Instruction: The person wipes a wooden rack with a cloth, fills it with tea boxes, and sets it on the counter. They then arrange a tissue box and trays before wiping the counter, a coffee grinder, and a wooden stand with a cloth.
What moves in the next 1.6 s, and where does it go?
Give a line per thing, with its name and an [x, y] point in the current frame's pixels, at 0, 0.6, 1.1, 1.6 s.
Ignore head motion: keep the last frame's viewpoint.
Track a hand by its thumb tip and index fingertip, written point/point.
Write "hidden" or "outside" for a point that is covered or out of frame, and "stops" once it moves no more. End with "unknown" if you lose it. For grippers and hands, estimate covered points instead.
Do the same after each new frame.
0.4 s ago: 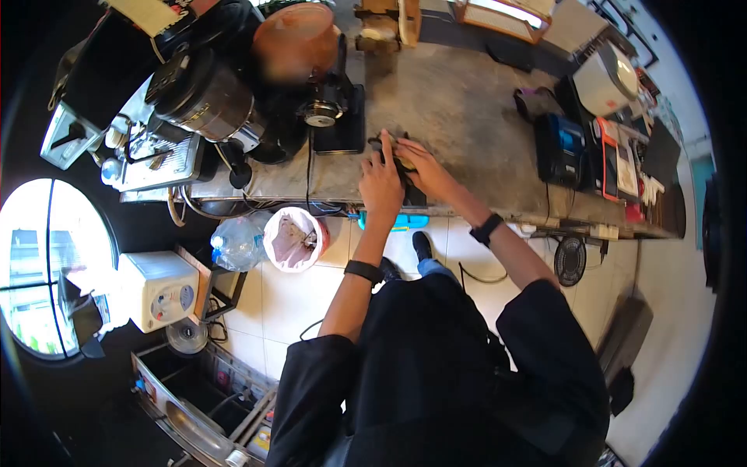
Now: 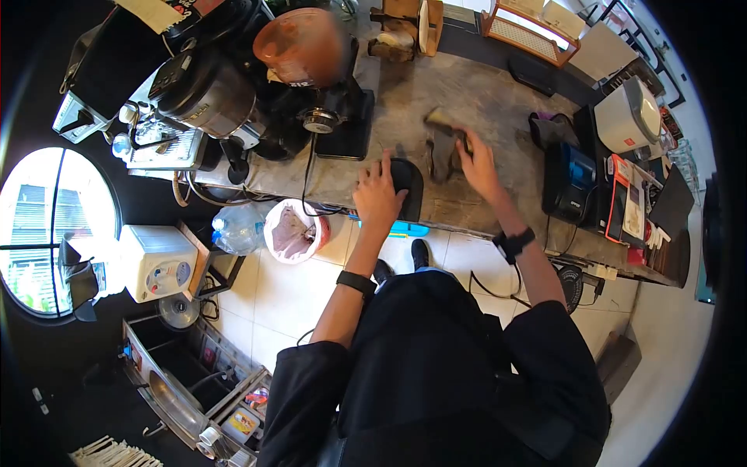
dark grey and yellow cloth: [441, 145] [444, 134] [392, 120] [495, 106]
left hand: [401, 192]/[385, 149] [402, 176]/[386, 161] [411, 175]/[386, 160] [411, 175]/[390, 162]
right hand: [452, 148]/[449, 133] [457, 143]/[451, 123] [407, 126]/[390, 107] [501, 116]/[498, 100]

